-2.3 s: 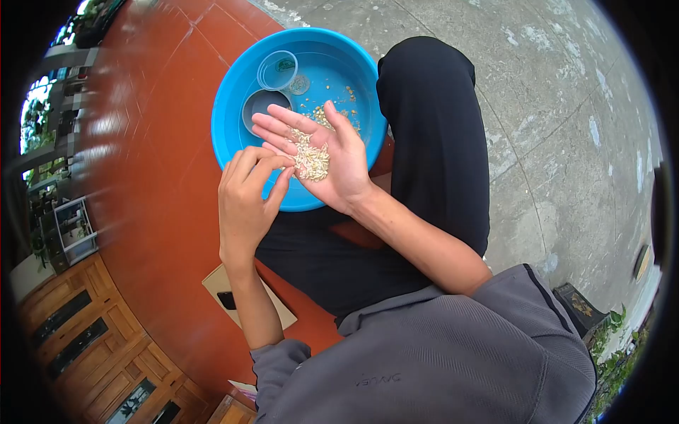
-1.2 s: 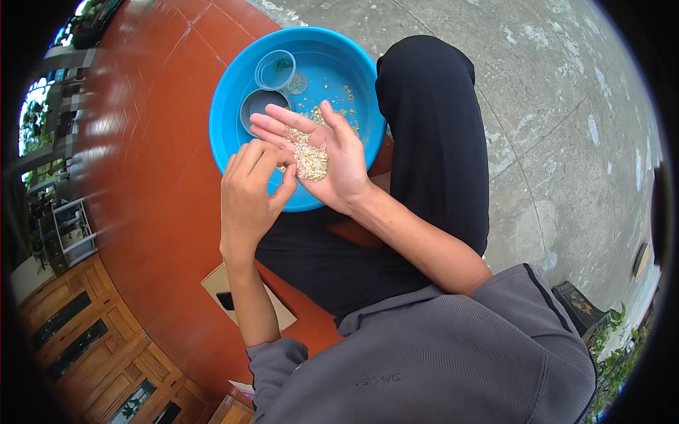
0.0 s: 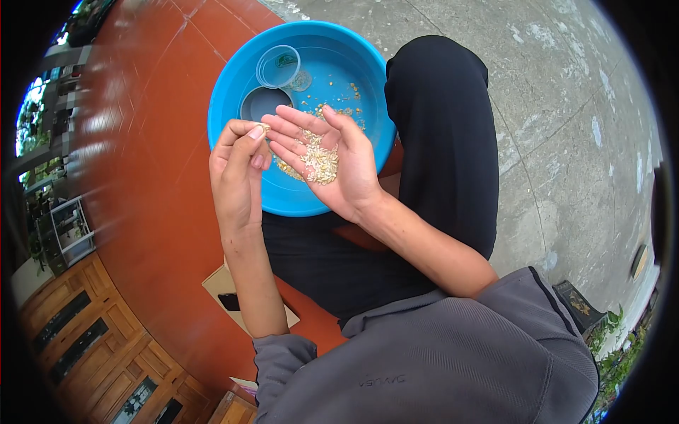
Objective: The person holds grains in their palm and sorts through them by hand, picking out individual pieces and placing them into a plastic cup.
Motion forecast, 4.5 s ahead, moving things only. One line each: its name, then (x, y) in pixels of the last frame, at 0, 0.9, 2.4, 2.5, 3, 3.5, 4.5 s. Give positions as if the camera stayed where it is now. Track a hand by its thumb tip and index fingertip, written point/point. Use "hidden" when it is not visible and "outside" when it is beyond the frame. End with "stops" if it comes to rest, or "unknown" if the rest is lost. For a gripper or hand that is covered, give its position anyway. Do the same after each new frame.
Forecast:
handful of pale mixed grains: (319, 162) (319, 165) (315, 121) (298, 106) (288, 131) (285, 148) (279, 154)
left hand: (254, 127)/(260, 131) (263, 134)/(268, 135) (195, 180)/(202, 126) (172, 206)/(169, 143) (253, 196)/(235, 190) (292, 197)/(275, 189) (293, 193)/(284, 176)
right hand: (329, 103)/(280, 110) (320, 110)/(278, 115) (306, 50)/(245, 69) (275, 29)/(215, 61) (288, 35)/(212, 68) (276, 54)/(214, 85) (266, 73)/(214, 105)

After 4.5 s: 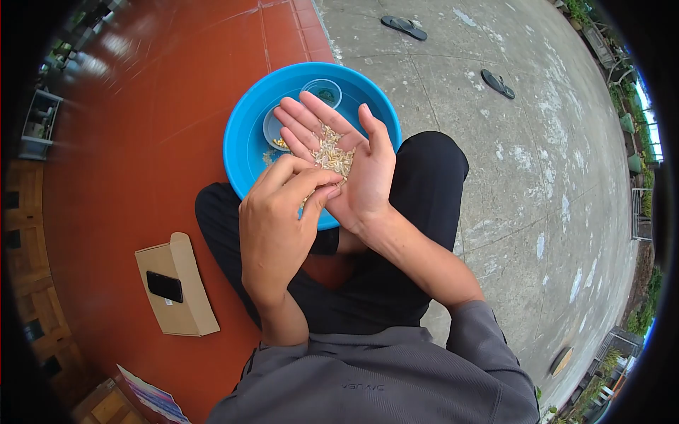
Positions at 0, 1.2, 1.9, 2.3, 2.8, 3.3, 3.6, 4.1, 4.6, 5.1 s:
handful of pale mixed grains: (333, 157) (337, 150) (332, 155) (331, 154) (342, 147) (344, 146) stops
left hand: (326, 189)/(329, 174) (331, 169)/(323, 165) (266, 152)/(282, 156) (273, 187)/(273, 183) (236, 149)/(246, 145) (258, 143)/(265, 128) (245, 146)/(266, 111) (240, 141)/(271, 104) (214, 150)/(266, 101) (224, 144)/(276, 101)

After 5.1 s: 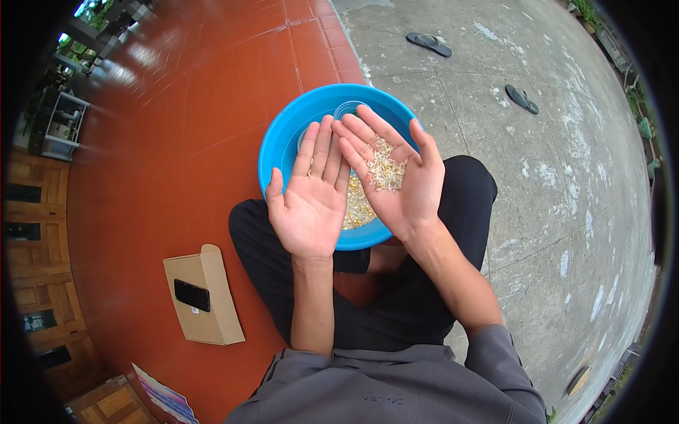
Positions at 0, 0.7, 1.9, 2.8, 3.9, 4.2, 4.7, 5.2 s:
handful of pale mixed grains: (385, 169) (434, 145) (430, 143) (403, 154) stops
left hand: (266, 166)/(316, 125) (321, 93)/(344, 106) (351, 109)/(354, 87) (388, 156)/(398, 142) (394, 156)/(392, 146) (392, 153)/(389, 142) (365, 144)/(379, 140) (369, 145)/(383, 138)
right hand: (416, 118)/(357, 109) (470, 108)/(420, 83) (468, 111)/(421, 85) (450, 109)/(378, 92) stops

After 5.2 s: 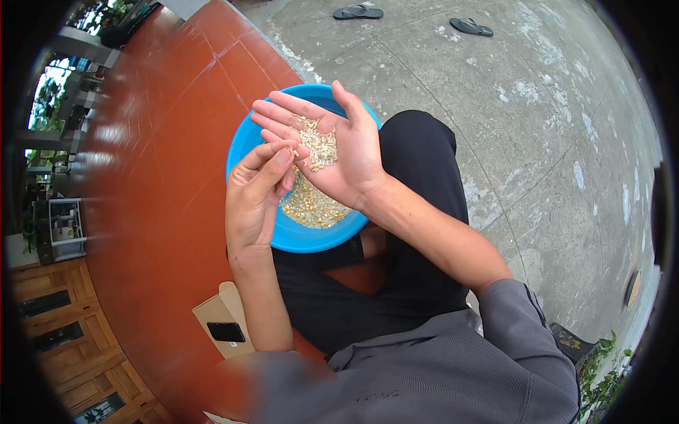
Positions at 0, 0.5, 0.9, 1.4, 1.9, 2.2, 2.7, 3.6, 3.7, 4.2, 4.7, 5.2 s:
handful of pale mixed grains: (317, 145) (319, 144) (318, 144) (353, 110) (345, 113) (339, 119) (334, 125) (334, 124) (335, 123) (338, 119) (335, 131) (339, 138)
left hand: (279, 154)/(291, 141) (285, 155)/(290, 142) (288, 160)/(289, 151) (272, 131)/(270, 128) (269, 109)/(267, 113) (305, 133)/(304, 122) (318, 149)/(322, 137) (288, 135)/(304, 129) (268, 124)/(281, 117) (279, 112)/(276, 110) (322, 116)/(329, 102) (331, 128)/(336, 114)
right hand: (340, 79)/(274, 96) (344, 77)/(274, 92) (343, 79)/(275, 93) (380, 56)/(317, 52) (376, 60)/(314, 56) (368, 64)/(306, 62) (361, 69)/(297, 72) (361, 68)/(298, 69) (366, 67)/(304, 67) (369, 63)/(305, 62) (365, 67)/(292, 71) (365, 66)/(288, 71)

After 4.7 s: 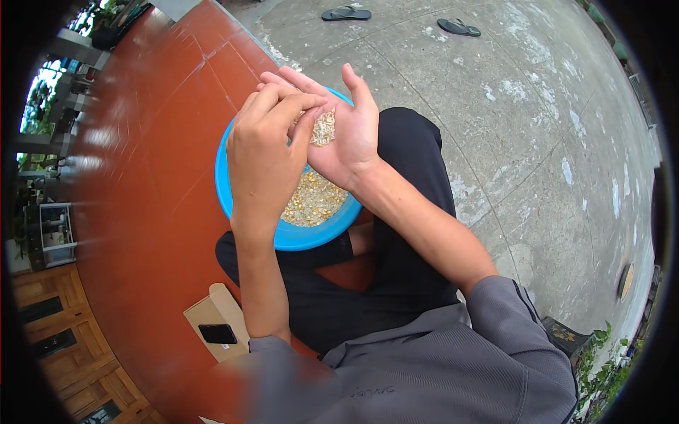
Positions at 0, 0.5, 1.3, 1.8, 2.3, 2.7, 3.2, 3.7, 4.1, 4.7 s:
handful of pale mixed grains: (323, 127) (326, 134) (318, 130) (324, 120) (330, 111) stops
left hand: (310, 113)/(317, 99) (318, 124)/(324, 110) (303, 110)/(304, 108) (261, 110)/(272, 106) (266, 109)/(262, 106) (316, 138)/(321, 121) (324, 137)/(329, 125) stops

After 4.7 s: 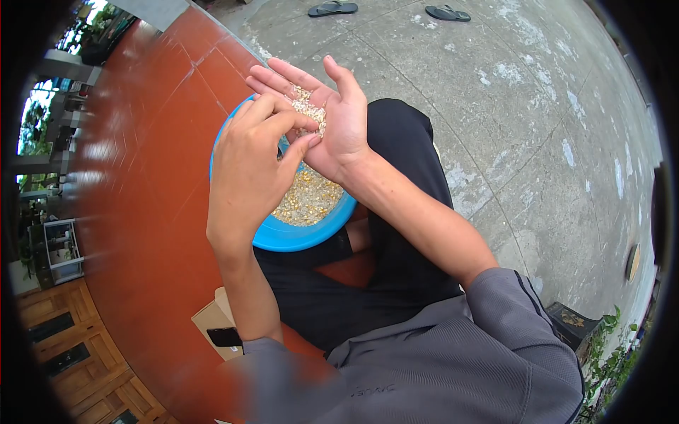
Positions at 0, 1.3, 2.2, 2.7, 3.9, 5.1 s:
handful of pale mixed grains: (310, 112) (305, 118) (305, 118) (305, 118) (306, 119) (309, 128)
left hand: (304, 141)/(306, 123) (294, 141)/(289, 131) (299, 145)/(294, 135) (300, 144)/(295, 136) (275, 128)/(270, 120) (299, 121)/(301, 113)
right hand: (334, 56)/(270, 62) (330, 56)/(269, 62) (329, 57)/(267, 65) (329, 57)/(266, 65) (327, 57)/(267, 64) (320, 61)/(258, 72)

